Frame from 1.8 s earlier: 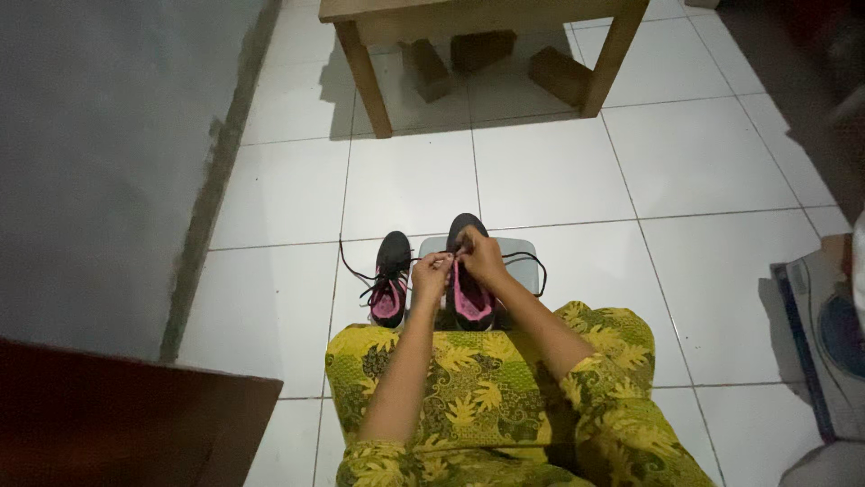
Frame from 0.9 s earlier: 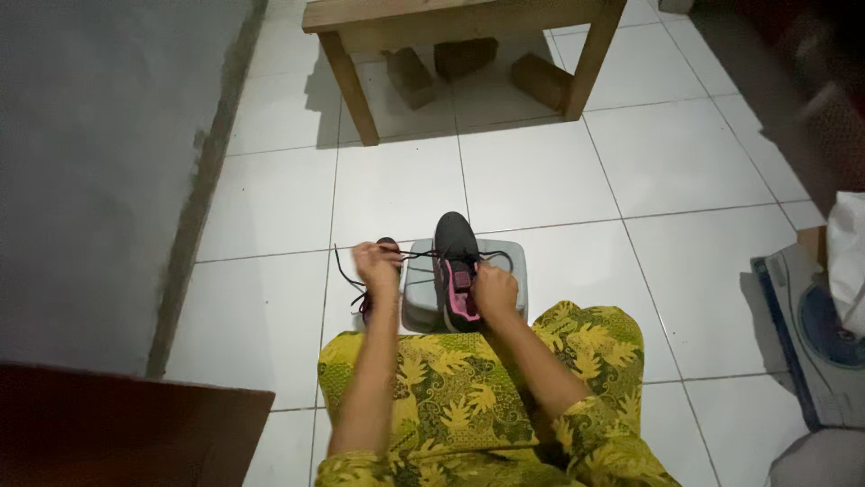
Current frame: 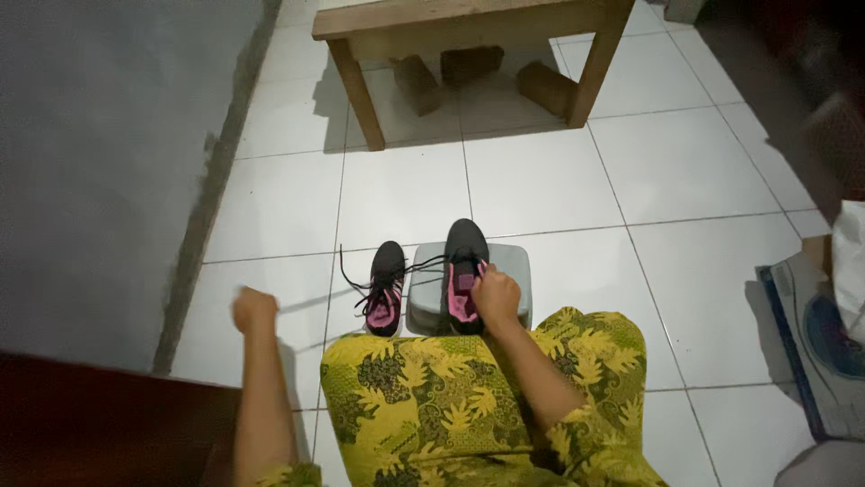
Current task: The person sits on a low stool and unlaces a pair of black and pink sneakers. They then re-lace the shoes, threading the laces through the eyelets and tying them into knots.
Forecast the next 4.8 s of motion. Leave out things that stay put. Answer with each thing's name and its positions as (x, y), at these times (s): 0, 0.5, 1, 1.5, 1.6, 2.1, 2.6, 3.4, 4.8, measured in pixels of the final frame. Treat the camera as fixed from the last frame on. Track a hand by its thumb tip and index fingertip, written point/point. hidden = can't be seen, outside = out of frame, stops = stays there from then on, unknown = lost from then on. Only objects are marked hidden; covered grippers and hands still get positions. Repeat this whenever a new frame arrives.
black shoelace: (426, 264) (445, 259) (452, 263) (448, 264) (446, 264) (427, 247) (393, 228) (425, 267) (428, 268)
left hand: (262, 290)/(255, 292) (443, 264)/(444, 255) (441, 265)/(448, 259) (439, 270)/(445, 268) (437, 263)/(443, 267) (314, 174)/(316, 182) (157, 93)/(190, 89) (467, 264)/(465, 266) (471, 266)/(474, 263)

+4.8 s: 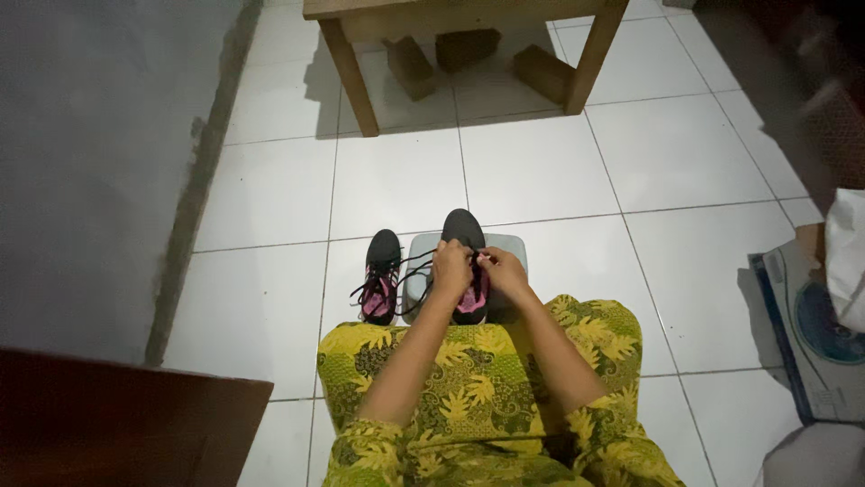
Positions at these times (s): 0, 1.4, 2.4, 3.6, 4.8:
black shoelace: (424, 258) (424, 259) (422, 261) (551, 248) (467, 253)
left hand: (468, 257)/(471, 253) (469, 255)/(468, 253) (469, 262)/(470, 255) (459, 255)/(449, 235) (443, 262)/(453, 253)
right hand: (479, 257)/(481, 252) (478, 255)/(480, 254) (481, 251)/(481, 251) (792, 216)/(779, 236) (486, 260)/(481, 253)

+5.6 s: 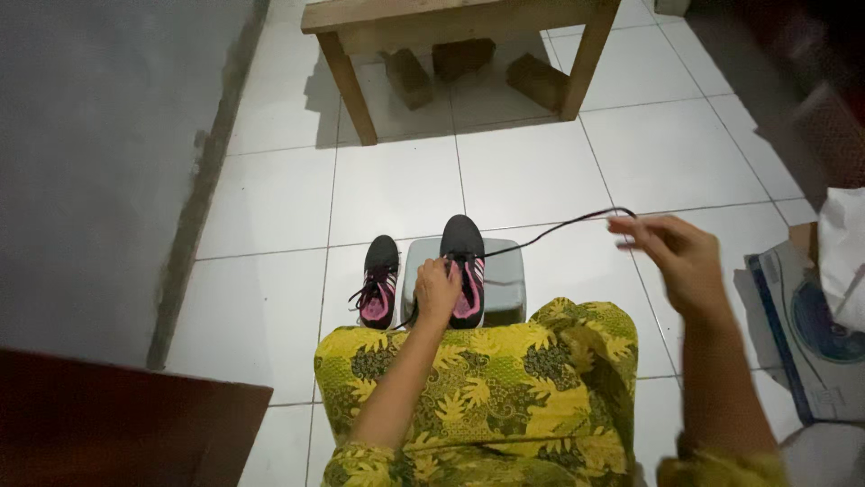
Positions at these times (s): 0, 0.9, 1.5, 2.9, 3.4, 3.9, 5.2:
black shoelace: (527, 243) (453, 256) (453, 259) (501, 264) (502, 264) (501, 262) (479, 249)
left hand: (454, 264)/(444, 262) (436, 265)/(438, 263) (439, 264)/(442, 262) (439, 263)/(442, 258) (437, 267)/(439, 271) (441, 266)/(442, 269) (440, 258)/(439, 253)
right hand: (633, 231)/(625, 226) (464, 244)/(461, 242) (460, 254)/(462, 251) (451, 263)/(455, 259) (450, 261)/(454, 260) (449, 266)/(452, 260) (482, 269)/(495, 277)

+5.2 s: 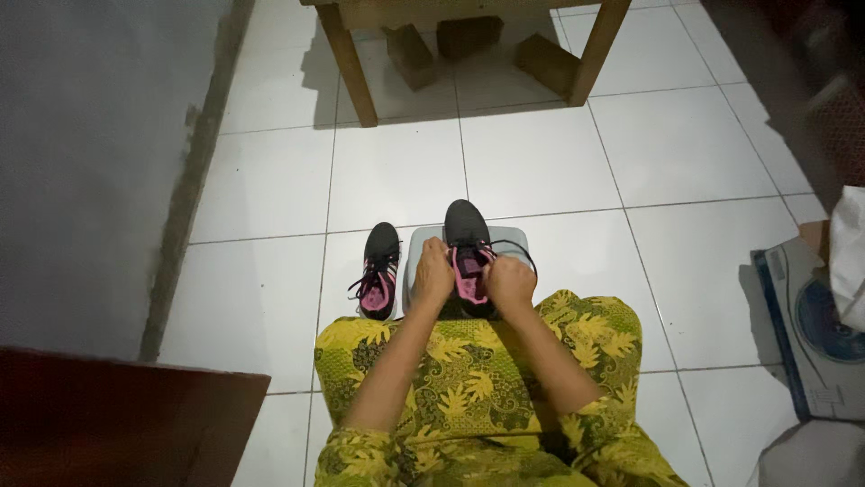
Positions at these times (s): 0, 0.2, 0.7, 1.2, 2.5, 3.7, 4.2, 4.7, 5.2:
black shoelace: (484, 245) (466, 244) (415, 254) (424, 266) (453, 251) (424, 244) (412, 242) (458, 249) (417, 240)
left hand: (444, 253)/(443, 247) (424, 252)/(424, 249) (271, 270)/(270, 263) (277, 290)/(259, 285) (441, 266)/(443, 262) (361, 231)/(376, 224) (281, 201)/(304, 195) (459, 266)/(452, 264) (471, 264)/(465, 259)
right hand: (487, 265)/(499, 273) (494, 264)/(504, 271) (492, 266)/(504, 273) (479, 268)/(497, 272) (452, 269)/(460, 274) (473, 259)/(477, 254) (477, 257)/(482, 254) (484, 253)/(479, 253) (486, 250)/(481, 254)

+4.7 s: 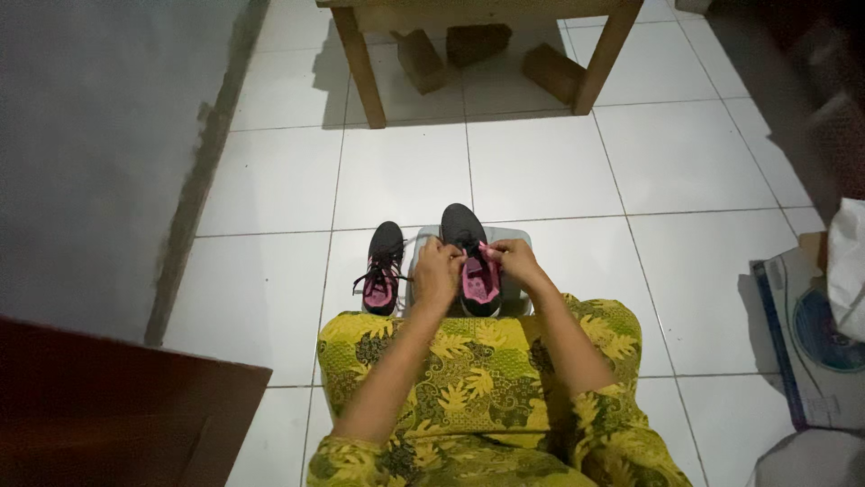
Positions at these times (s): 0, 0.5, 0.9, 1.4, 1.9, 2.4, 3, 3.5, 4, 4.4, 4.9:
black shoelace: (464, 245) (424, 235) (426, 243) (427, 242) (429, 241) (430, 243) (464, 246) (515, 253) (570, 262) (531, 277) (482, 247)
left hand: (464, 262)/(457, 260) (476, 261)/(470, 256) (478, 263)/(476, 255) (478, 256)/(473, 252) (475, 256)/(471, 251) (476, 255)/(474, 252) (464, 266)/(450, 242) (465, 266)/(447, 239) (464, 268)/(453, 239) (473, 251)/(464, 253) (460, 257)/(463, 253)
right hand: (488, 250)/(483, 251) (490, 248)/(486, 252) (490, 249)/(485, 252) (490, 249)/(485, 253) (484, 252)/(485, 250) (485, 252)/(485, 249) (495, 250)/(496, 252) (583, 254)/(579, 254) (798, 272)/(797, 272) (604, 285)/(607, 271) (504, 264)/(493, 252)

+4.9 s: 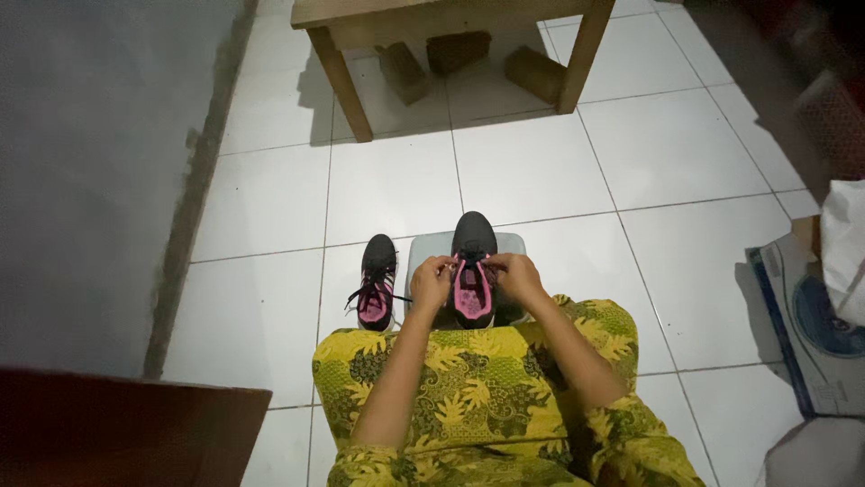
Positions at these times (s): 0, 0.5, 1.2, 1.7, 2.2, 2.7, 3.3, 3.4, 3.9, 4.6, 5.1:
black shoelace: (472, 256) (524, 274) (501, 248) (461, 240) (504, 255) (500, 251) (455, 246) (454, 246) (454, 250) (453, 252) (463, 247)
right hand: (496, 271)/(484, 260) (619, 302)/(605, 302) (517, 195)/(519, 185) (462, 246)/(465, 242) (458, 256)/(460, 255) (457, 258)/(457, 253) (460, 260)/(458, 260) (461, 261)/(460, 258) (465, 260)/(461, 253) (461, 259)/(463, 244) (469, 274)/(483, 267)

